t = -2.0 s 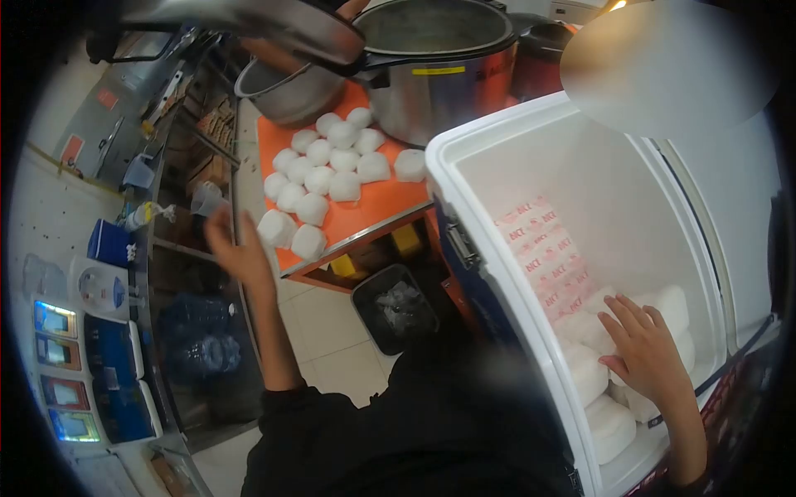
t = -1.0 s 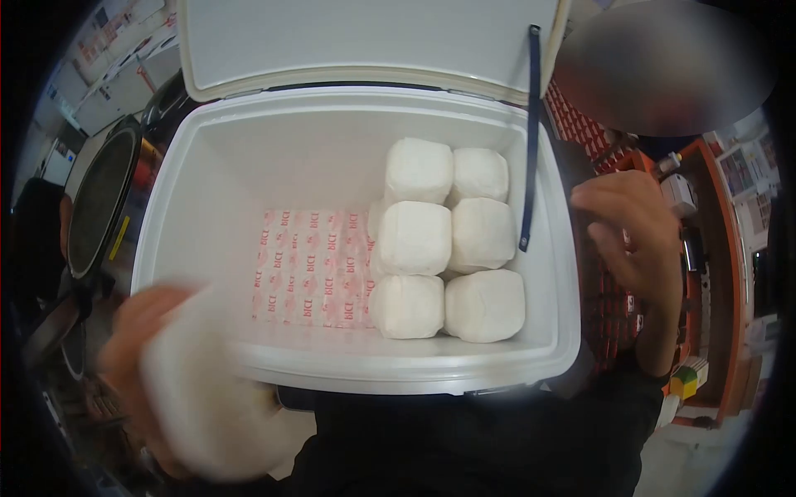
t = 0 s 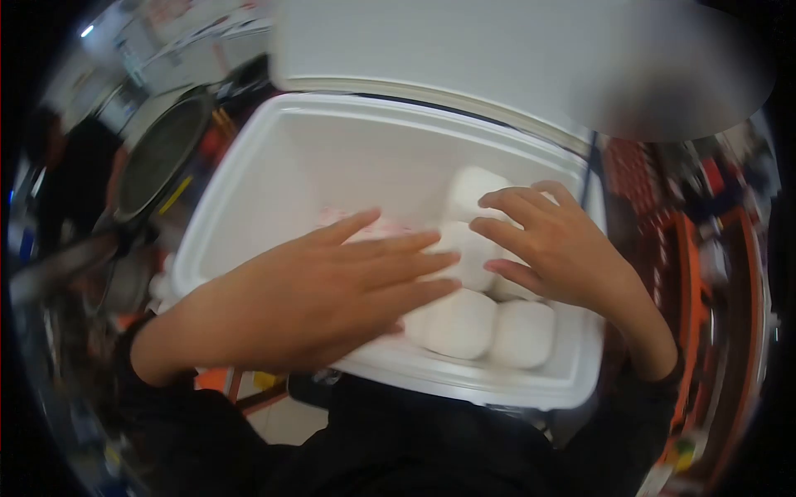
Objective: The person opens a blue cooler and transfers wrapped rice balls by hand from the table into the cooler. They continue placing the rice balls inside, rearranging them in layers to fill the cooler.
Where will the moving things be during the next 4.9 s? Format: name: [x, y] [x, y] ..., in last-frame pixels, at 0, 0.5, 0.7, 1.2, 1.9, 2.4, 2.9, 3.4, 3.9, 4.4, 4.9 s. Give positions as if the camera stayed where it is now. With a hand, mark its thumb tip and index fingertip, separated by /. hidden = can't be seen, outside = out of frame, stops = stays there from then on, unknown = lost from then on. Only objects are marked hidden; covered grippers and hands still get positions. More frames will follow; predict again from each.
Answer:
white wrapped rice ball: hidden hidden hidden [274, 268] [262, 245] [239, 195] [498, 200] [527, 208] [545, 207] stops
left hand: [403, 335]/[455, 279] [184, 422]/[181, 419] [202, 341]/[199, 336] [261, 256]/[256, 258] [219, 329]/[215, 322] [188, 193]/[214, 172] [511, 173]/[489, 178] [539, 181]/[514, 186] [530, 184]/[527, 162] [85, 382]/[81, 370] [234, 261]/[217, 262]
right hand: [501, 257]/[492, 224] [419, 275]/[417, 264] [417, 269]/[409, 258] [474, 266]/[443, 242] [636, 254]/[629, 239] [582, 238]/[578, 221] [575, 239]/[568, 215] [577, 235]/[575, 207] [569, 239]/[567, 215] [559, 225]/[538, 182] [548, 250]/[524, 205]

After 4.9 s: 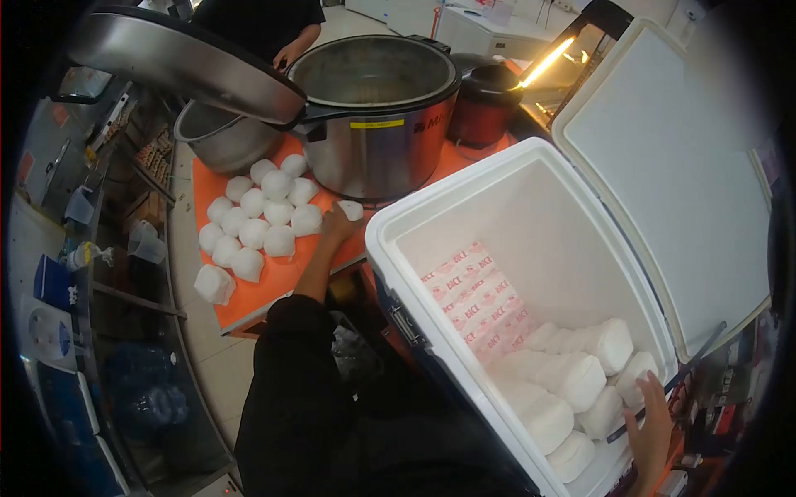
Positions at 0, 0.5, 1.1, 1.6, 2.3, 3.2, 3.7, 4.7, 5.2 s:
white wrapped rice ball: [350, 211] [304, 228] [395, 252] [628, 391] [618, 418] [602, 418] stops
white wrapped rice ball: [210, 237] [210, 237] [210, 237] [210, 237] [210, 237] [210, 237] [210, 237] [185, 238] [543, 318]
left hand: [363, 216]/[343, 202] [319, 238]/[289, 219] [407, 275]/[315, 148] [642, 412]/[638, 351] [622, 389]/[625, 375] [241, 336]/[233, 300] [194, 315]/[193, 303] [189, 240]/[184, 230] [562, 376]/[584, 175]
right hand: [632, 415]/[645, 379] [656, 420]/[666, 389] [548, 236]/[572, 161] [679, 468]/[702, 436] [610, 440]/[638, 405] [599, 392]/[602, 393] [616, 401]/[619, 385] [443, 466]/[467, 441] [529, 390]/[584, 277]

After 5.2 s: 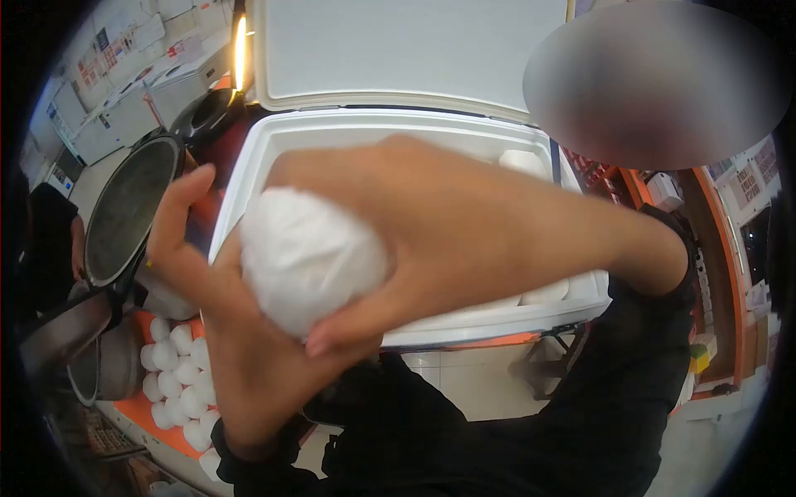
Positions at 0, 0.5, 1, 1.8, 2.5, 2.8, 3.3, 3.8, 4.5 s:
white wrapped rice ball: [311, 261] [392, 257] [402, 305] hidden hidden hidden [399, 304] [399, 304] hidden
white wrapped rice ball: [195, 436] [195, 436] [195, 436] [195, 436] [191, 435] [167, 436] [326, 229] [406, 274] hidden
left hand: [358, 286]/[192, 166] [184, 434]/[154, 428] [191, 450]/[169, 452] [220, 459]/[197, 465] [198, 430]/[182, 435] [188, 452]/[141, 411] [239, 366]/[124, 351] [215, 489]/outside [224, 415]/[199, 415]
right hand: [327, 331]/[290, 206] [402, 258]/[386, 249] [416, 299]/[378, 301] [339, 277]/[319, 272] [370, 347]/[322, 343] [251, 411]/[213, 373] [351, 238]/[323, 208] [417, 261]/[391, 273] [347, 287]/[314, 275]

